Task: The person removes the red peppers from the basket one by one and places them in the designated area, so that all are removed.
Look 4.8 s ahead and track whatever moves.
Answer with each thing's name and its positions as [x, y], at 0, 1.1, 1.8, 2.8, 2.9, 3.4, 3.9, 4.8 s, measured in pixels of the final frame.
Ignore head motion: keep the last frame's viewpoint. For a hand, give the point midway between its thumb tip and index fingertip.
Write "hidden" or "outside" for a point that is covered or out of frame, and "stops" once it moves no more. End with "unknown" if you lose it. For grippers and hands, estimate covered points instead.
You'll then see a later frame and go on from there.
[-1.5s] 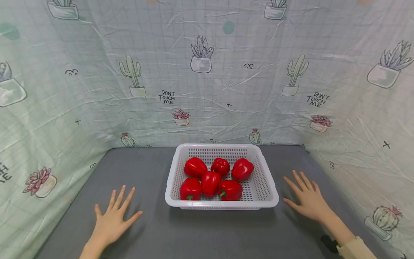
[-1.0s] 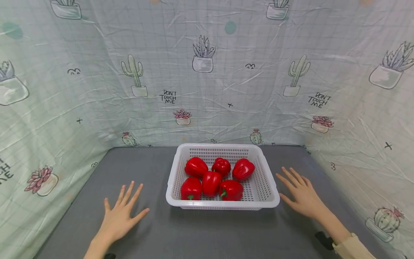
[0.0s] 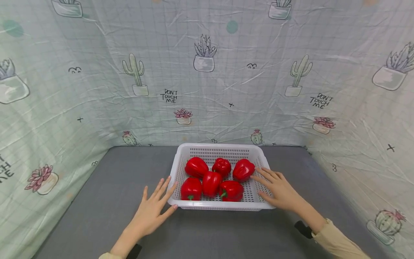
red bell pepper: [232, 191] [232, 191] [232, 191] [230, 194] [231, 195] [234, 193] [235, 192] [240, 184]
left hand: [176, 196] [184, 190] unknown
right hand: [254, 187] [241, 190] [230, 195] [224, 198] [225, 197] [230, 195] [231, 193] [235, 186]

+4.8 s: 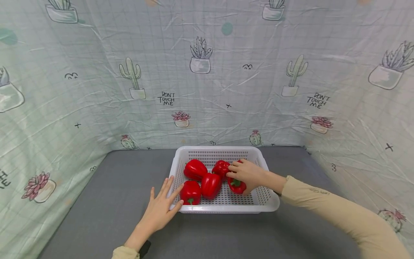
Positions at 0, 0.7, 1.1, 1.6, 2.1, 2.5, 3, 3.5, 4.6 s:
red bell pepper: [238, 184] [245, 174] [254, 168] [263, 164] [276, 158] [280, 153] [279, 153] [277, 154] [275, 156]
right hand: [234, 187] [241, 176] [249, 168] [259, 163] [274, 156] [280, 151] [279, 149] [278, 151] [272, 157]

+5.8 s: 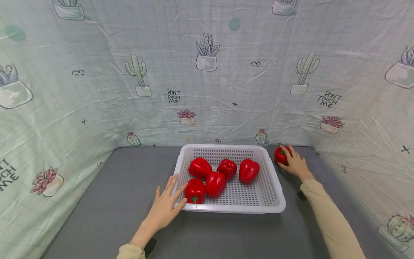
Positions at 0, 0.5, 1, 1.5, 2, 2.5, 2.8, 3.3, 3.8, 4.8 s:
right hand: [280, 154] [282, 154] [281, 157] [269, 164] [257, 171] [251, 169] [248, 168] [247, 167] [248, 171] [247, 172]

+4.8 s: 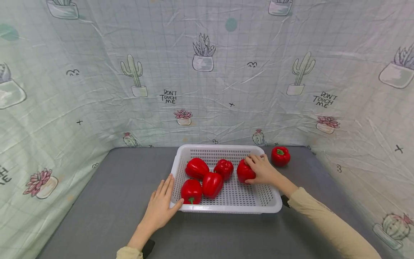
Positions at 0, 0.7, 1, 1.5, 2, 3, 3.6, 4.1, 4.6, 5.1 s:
red bell pepper: [246, 170] [252, 170] [258, 169] [272, 166] [289, 165] [305, 162] [300, 158] stops
right hand: [244, 172] [248, 173] [255, 172] [269, 171] [286, 168] [304, 160] [301, 157] [298, 159] stops

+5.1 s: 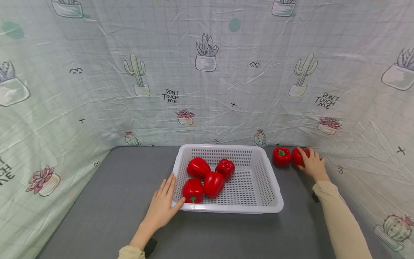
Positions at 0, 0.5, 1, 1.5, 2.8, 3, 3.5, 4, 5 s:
right hand: [299, 158] [301, 157] [287, 154] [273, 149] [215, 164] [214, 169] [212, 176] [211, 180] [208, 186]

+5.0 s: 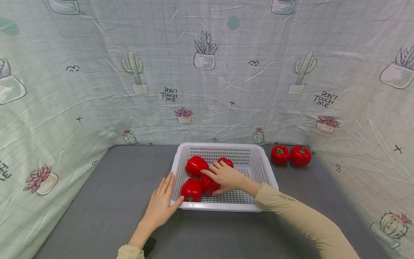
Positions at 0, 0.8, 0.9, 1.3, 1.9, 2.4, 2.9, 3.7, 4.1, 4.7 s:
red bell pepper: [210, 183] [212, 183] [212, 183] [216, 181] [225, 173] [242, 166] [265, 158] [287, 160] [289, 163] [289, 166]
right hand: [207, 185] [206, 185] [207, 185] [210, 185] [219, 178] [236, 170] [260, 161] [285, 160] [286, 162] [285, 166]

